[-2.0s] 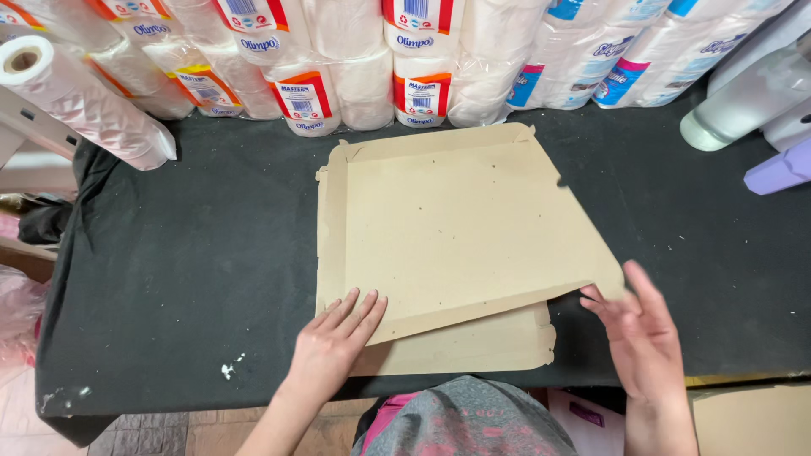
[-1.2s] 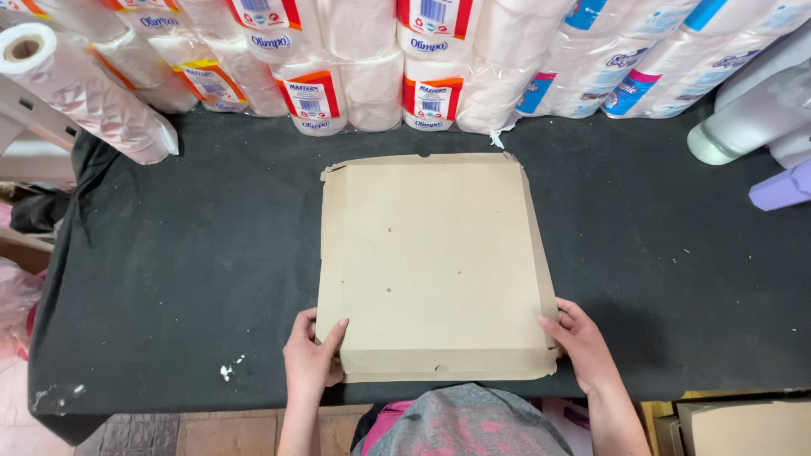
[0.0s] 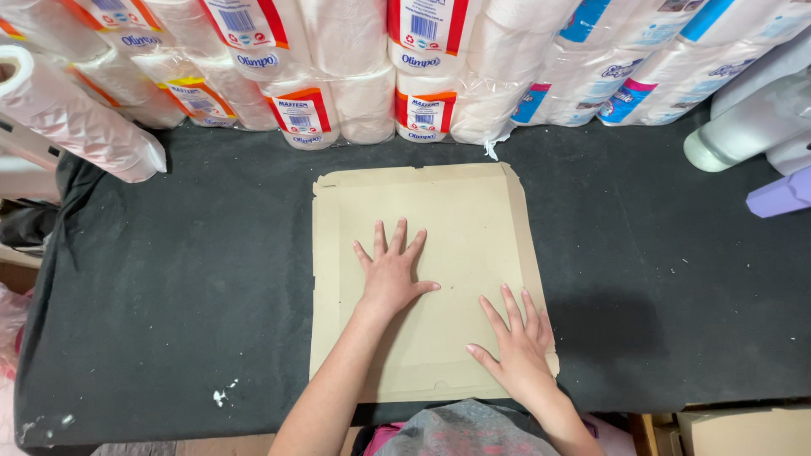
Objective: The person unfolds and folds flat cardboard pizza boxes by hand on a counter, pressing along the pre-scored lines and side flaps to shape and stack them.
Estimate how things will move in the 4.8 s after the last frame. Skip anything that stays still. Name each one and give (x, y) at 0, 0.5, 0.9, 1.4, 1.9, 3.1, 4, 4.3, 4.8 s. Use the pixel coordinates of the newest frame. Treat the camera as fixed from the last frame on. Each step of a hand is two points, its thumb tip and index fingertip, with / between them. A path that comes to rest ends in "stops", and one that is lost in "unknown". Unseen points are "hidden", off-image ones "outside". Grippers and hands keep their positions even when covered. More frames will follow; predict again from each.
brown cardboard pizza box: (754, 436) (754, 436) (754, 436) outside outside (423, 292) (440, 264) (444, 265) (412, 275)
left hand: (439, 288)/(422, 231) (439, 285)/(423, 230) (478, 349)/(472, 306) (476, 353)/(472, 309) (478, 351)/(475, 308) (451, 349)/(450, 351) (473, 336)/(464, 341) (469, 350)/(479, 324) (381, 366)/(384, 374)
right hand: (468, 346)/(481, 300) (489, 369)/(496, 325) (729, 431)/(770, 436) (702, 428)/(707, 434) outside (534, 354)/(535, 331) (535, 341)/(531, 346) (536, 350)/(541, 355) (559, 333)/(565, 311)

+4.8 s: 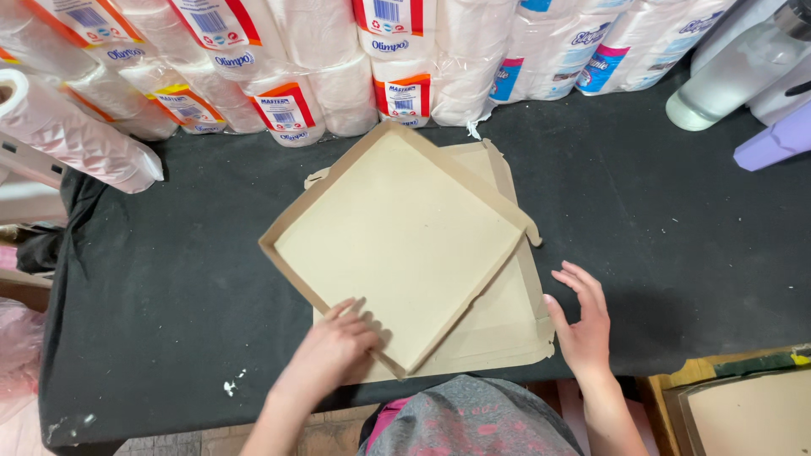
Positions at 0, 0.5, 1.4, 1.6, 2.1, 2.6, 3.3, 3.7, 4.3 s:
brown cardboard pizza box: (397, 247) (392, 244) (392, 241) (396, 242) (404, 245) (393, 248) (410, 235) stops
left hand: (379, 342)/(383, 350) (480, 316)/(475, 312) (483, 316)/(478, 314) (482, 315)/(479, 313) (295, 300)/(328, 271) (377, 361)/(386, 348) (492, 314)/(485, 311) (492, 313)/(489, 312) (499, 311)/(495, 317)
right hand: (549, 297)/(553, 275) (515, 324)/(511, 317) (499, 316)/(497, 320) (513, 315)/(507, 319) (528, 310)/(528, 298) (549, 286)/(555, 266) (515, 315)/(512, 313) stops

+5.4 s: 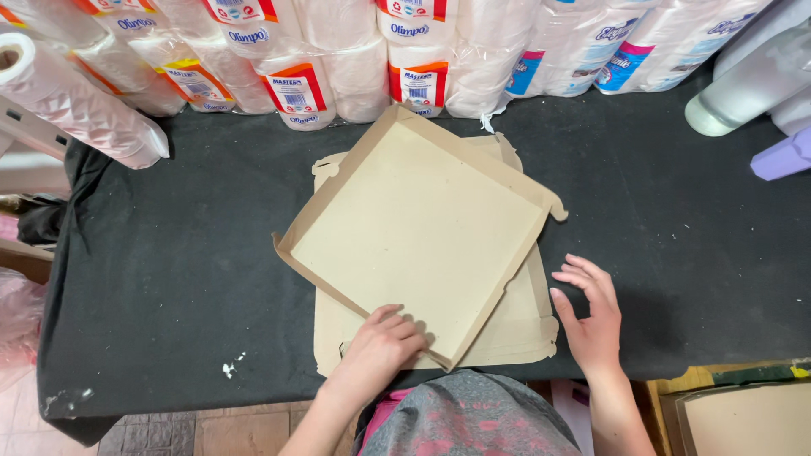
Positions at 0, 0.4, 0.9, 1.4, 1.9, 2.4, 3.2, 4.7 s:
brown cardboard pizza box: (416, 234) (435, 232) (436, 231) (441, 230) (467, 224) (432, 140) (429, 248) (387, 347)
brown cardboard pizza box with grease spots: (753, 423) (753, 423) (753, 423) (753, 423) (753, 423) (753, 423) (753, 423) (775, 420)
left hand: (427, 347)/(427, 344) (509, 322)/(504, 328) (515, 318)/(513, 318) (514, 334)/(522, 314) (362, 312)/(392, 292) (311, 287)/(321, 291) (343, 309)/(317, 314) (421, 258)/(387, 217)
right hand: (556, 290)/(555, 278) (529, 331)/(534, 327) (528, 324)/(530, 331) (556, 330)/(548, 332) (614, 305)/(630, 297) (582, 239)/(590, 199) (526, 278)/(547, 253) (668, 386)/(712, 399)

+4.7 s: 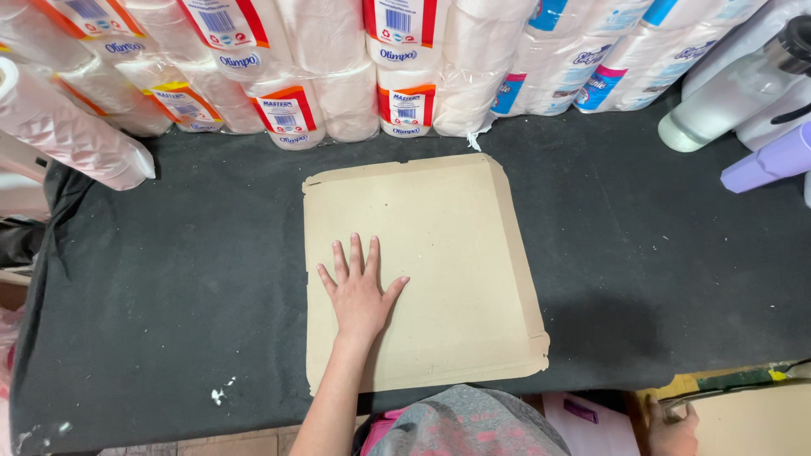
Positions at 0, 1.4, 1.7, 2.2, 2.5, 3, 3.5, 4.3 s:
brown cardboard pizza box with grease spots: (750, 424) (724, 220) (422, 250) (393, 249) (392, 249) (391, 250) (396, 247) (369, 275)
left hand: (407, 277)/(373, 238) (397, 285)/(346, 238) (423, 370)/(393, 311) (476, 335)/(475, 327) (480, 330)/(474, 334) (481, 329)/(476, 331) (385, 326)/(409, 299) (469, 355)/(470, 346)
right hand: (650, 395)/(692, 406) (629, 397)/(636, 409) (493, 376)/(506, 378) (504, 329)/(502, 326) (498, 335)/(497, 336) (493, 332)/(491, 336) (515, 337)/(512, 338) (513, 338)/(508, 330)

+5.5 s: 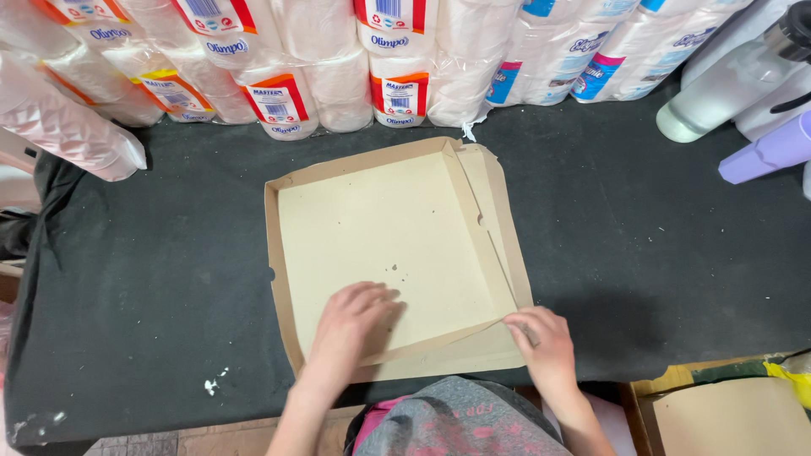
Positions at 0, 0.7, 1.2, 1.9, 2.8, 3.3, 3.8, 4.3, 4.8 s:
brown cardboard pizza box with grease spots: (387, 257) (416, 241) (416, 236) (421, 237) (397, 248) (379, 256) (386, 254) (389, 254) (448, 206)
left hand: (390, 334)/(400, 305) (474, 340)/(465, 339) (489, 326)/(479, 332) (369, 337)/(376, 316) (427, 358)/(432, 349) (465, 336)/(458, 335) (463, 333)/(457, 334) (378, 352)/(389, 316) (250, 351)/(297, 287)
right hand: (511, 325)/(506, 325) (522, 329)/(521, 328) (511, 329)/(507, 333) (536, 329)/(531, 329) (491, 320)/(488, 292) (491, 337)/(492, 339) (508, 335)/(501, 340) (520, 320)/(523, 288) (590, 279)/(609, 211)

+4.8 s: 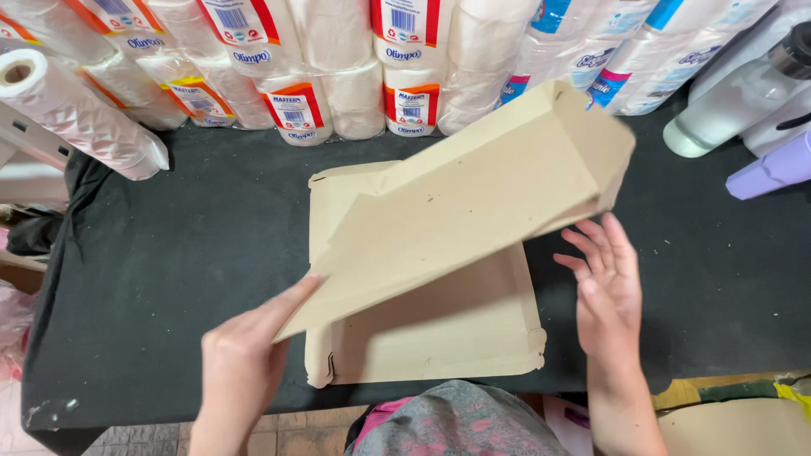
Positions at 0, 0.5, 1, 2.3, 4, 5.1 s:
brown cardboard pizza box with grease spots: (456, 209) (422, 235) (421, 263) stops
brown cardboard pizza box: (738, 431) (738, 431) (738, 431) (738, 431) (723, 434) (429, 260)
left hand: (262, 343)/(310, 282) (336, 319)/(322, 326) (339, 322)/(305, 299) (450, 284)/(444, 238) (466, 317)/(467, 256) (405, 351)/(400, 352)
right hand: (592, 283)/(612, 219) (520, 301)/(531, 279) (513, 307)/(539, 280) (514, 303)/(537, 277) outside (499, 384)/(491, 381)

